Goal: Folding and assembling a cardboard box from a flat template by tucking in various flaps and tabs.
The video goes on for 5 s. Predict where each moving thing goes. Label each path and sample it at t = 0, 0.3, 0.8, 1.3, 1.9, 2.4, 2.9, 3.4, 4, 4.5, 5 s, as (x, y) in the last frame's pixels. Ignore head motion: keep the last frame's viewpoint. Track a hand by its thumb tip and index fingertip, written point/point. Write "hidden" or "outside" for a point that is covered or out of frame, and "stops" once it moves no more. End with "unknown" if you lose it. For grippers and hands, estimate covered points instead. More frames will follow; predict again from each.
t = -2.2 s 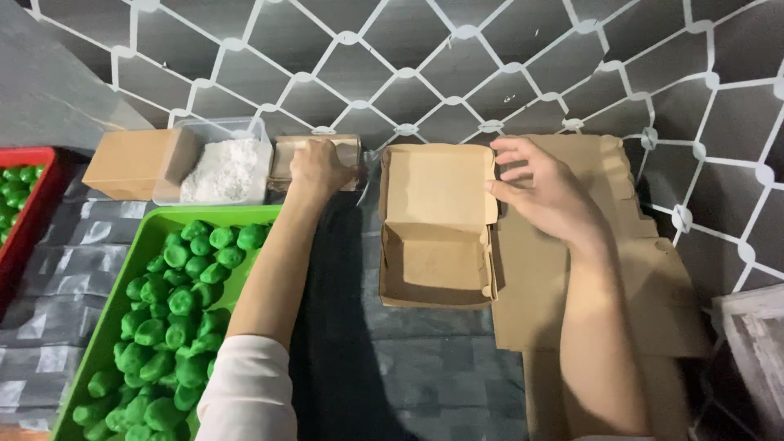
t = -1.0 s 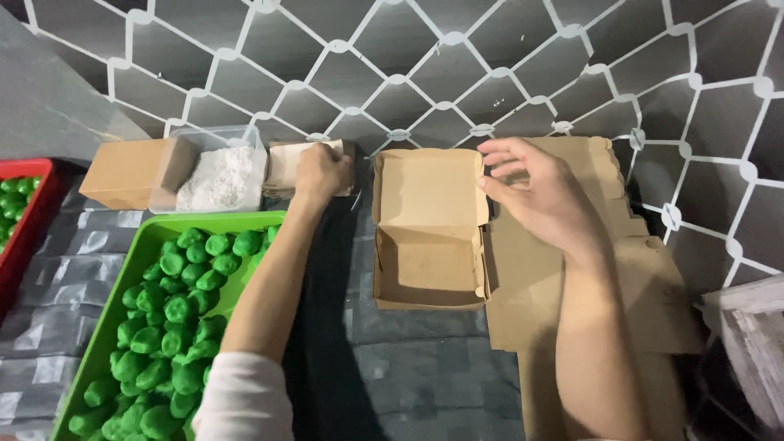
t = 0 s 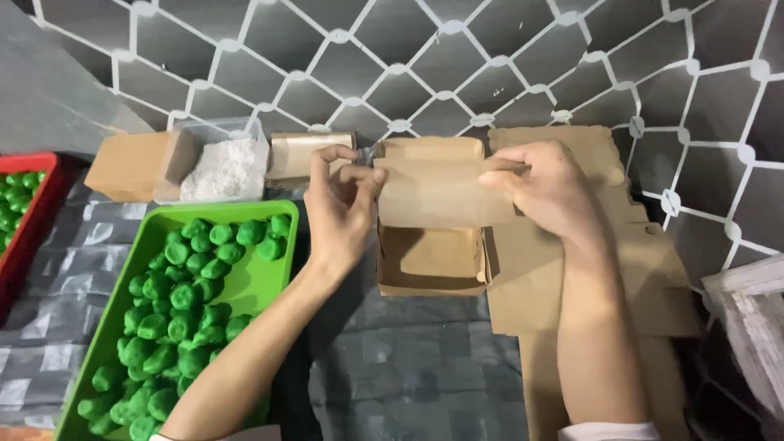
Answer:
open brown cardboard box: (431, 229) (431, 229) (431, 229) (430, 201) (426, 203) (426, 206) (433, 210) (436, 211) (430, 209) stops
brown paper liner sheet: (441, 192) (443, 203) (437, 236) (435, 230) (435, 244) (430, 244) (433, 246) (435, 220) (427, 245) (422, 246) (432, 247)
left hand: (382, 172)/(358, 155) (393, 200)/(399, 185) (409, 280)/(397, 260) (407, 284)/(393, 284) (409, 281)/(402, 266) (402, 281)/(398, 266) (392, 282)/(383, 287) (405, 288)/(384, 283) (407, 285)/(389, 285) (402, 283)/(392, 286) (409, 272)/(391, 274)
right hand: (488, 178)/(482, 174) (488, 174)/(476, 186) (490, 221)/(461, 197) (474, 199)/(471, 212) (463, 220)/(464, 231) (452, 216)/(454, 224) (461, 215)/(454, 233) (464, 178)/(456, 192) (446, 217)/(454, 238) (445, 253)/(425, 250) (470, 159)/(502, 138)

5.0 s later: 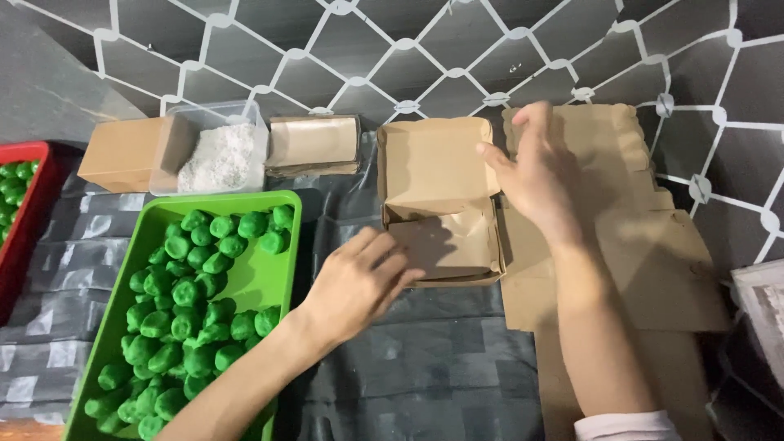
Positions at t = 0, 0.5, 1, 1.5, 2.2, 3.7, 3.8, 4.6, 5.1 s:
left hand: (419, 271)/(400, 272) (504, 290)/(474, 247) (382, 213)/(368, 190) (380, 229)/(376, 211) (379, 230)/(385, 221) (434, 261)/(473, 247) (434, 266)/(471, 240) (416, 269)/(429, 269) (378, 262)/(373, 273)
right hand: (485, 147)/(520, 123) (480, 176)/(500, 120) (474, 185)/(462, 176) (403, 238)/(406, 236) (404, 235)/(408, 238) (496, 169)/(500, 120) (497, 170)/(499, 123) (501, 166)/(506, 120) (503, 169)/(507, 119)

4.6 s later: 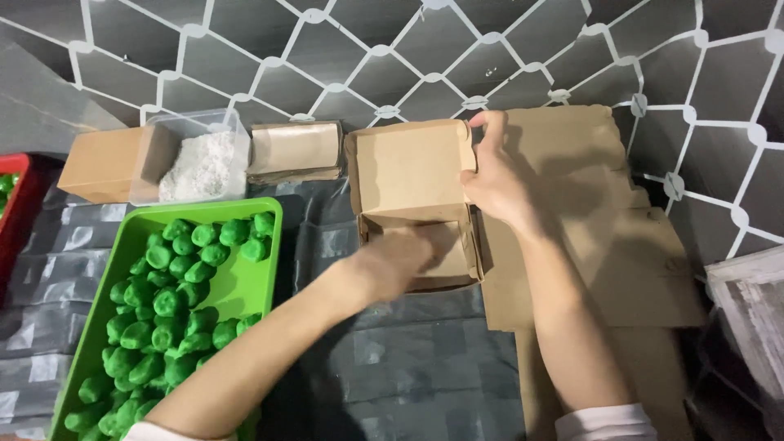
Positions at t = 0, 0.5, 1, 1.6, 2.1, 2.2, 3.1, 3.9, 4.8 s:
brown paper liner sheet: (431, 251) (431, 251) (431, 251) (431, 251) (419, 249) (415, 250) (411, 247) stops
left hand: (397, 275)/(410, 274) (359, 269)/(355, 280) (412, 208)/(401, 200) (375, 189)/(379, 209) (381, 193)/(386, 215) (381, 188)/(389, 210) (378, 190)/(386, 206) (377, 189)/(383, 202) (381, 191)/(385, 213)
right hand: (472, 171)/(475, 126) (474, 174)/(475, 124) (477, 176)/(475, 115) (468, 146)/(493, 111) (455, 230)/(452, 240) (451, 233)/(450, 246) (439, 231)/(438, 243) (436, 233)/(432, 237) (432, 225)/(427, 231)

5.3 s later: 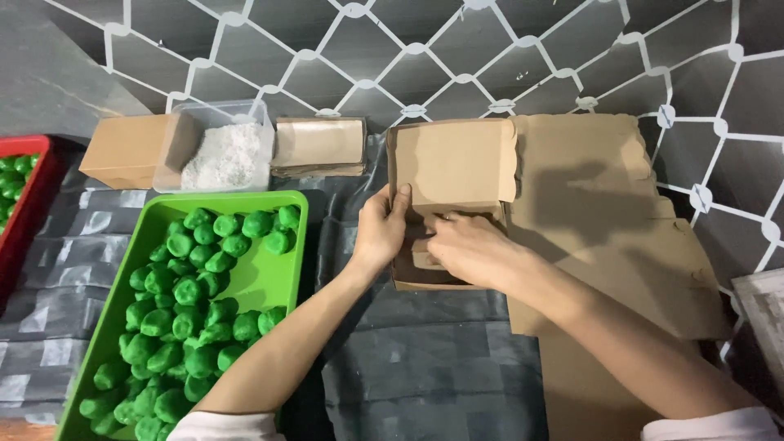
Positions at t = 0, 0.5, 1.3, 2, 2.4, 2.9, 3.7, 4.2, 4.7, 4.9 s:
brown paper liner sheet: (435, 251) (438, 249) (460, 254) (460, 254) (465, 255) (460, 251) (459, 256) (460, 256) (454, 243) (453, 245)
left hand: (406, 184)/(413, 211) (409, 185)/(382, 169) (471, 231)/(471, 238) (466, 230)/(465, 236) (467, 237)/(484, 227) (457, 230)/(470, 233) (441, 241)/(471, 233) (462, 259)/(473, 235) (488, 341)/(448, 291) (493, 342)/(454, 280)
right hand: (436, 257)/(443, 257) (451, 252)/(455, 253) (500, 186)/(515, 160) (500, 188)/(513, 165) (498, 190)/(510, 165) (500, 189)/(510, 164) (494, 214)/(492, 213) (496, 238)/(499, 246) (485, 230)/(494, 245) (484, 238)/(489, 239)

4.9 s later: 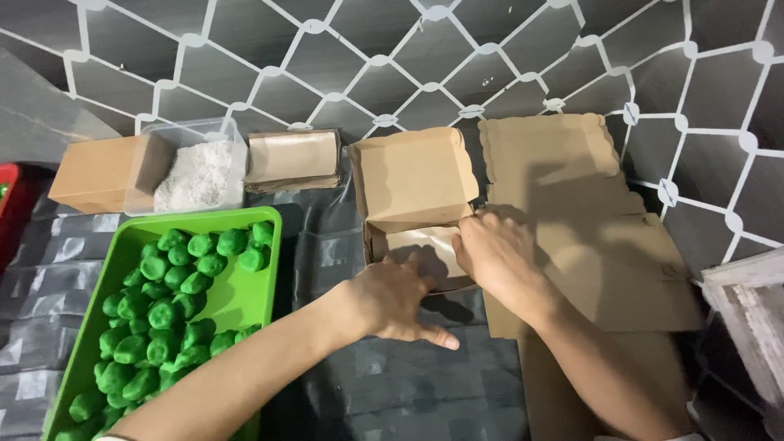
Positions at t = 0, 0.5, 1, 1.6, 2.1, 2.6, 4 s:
brown paper liner sheet: (425, 252) (418, 244) (417, 252) (437, 258) (438, 262) (436, 259) (407, 260)
left hand: (462, 348)/(428, 287) (454, 357)/(426, 296) (445, 345)/(401, 281) (425, 279)/(450, 238) (431, 293)/(438, 245) (425, 281)/(441, 251) (334, 264)/(348, 241)
right hand: (457, 243)/(464, 244) (441, 279)/(440, 276) (440, 253)/(440, 248) (461, 215)/(452, 193) (469, 215)/(465, 206) (475, 216)/(470, 214) (405, 271)/(390, 271)

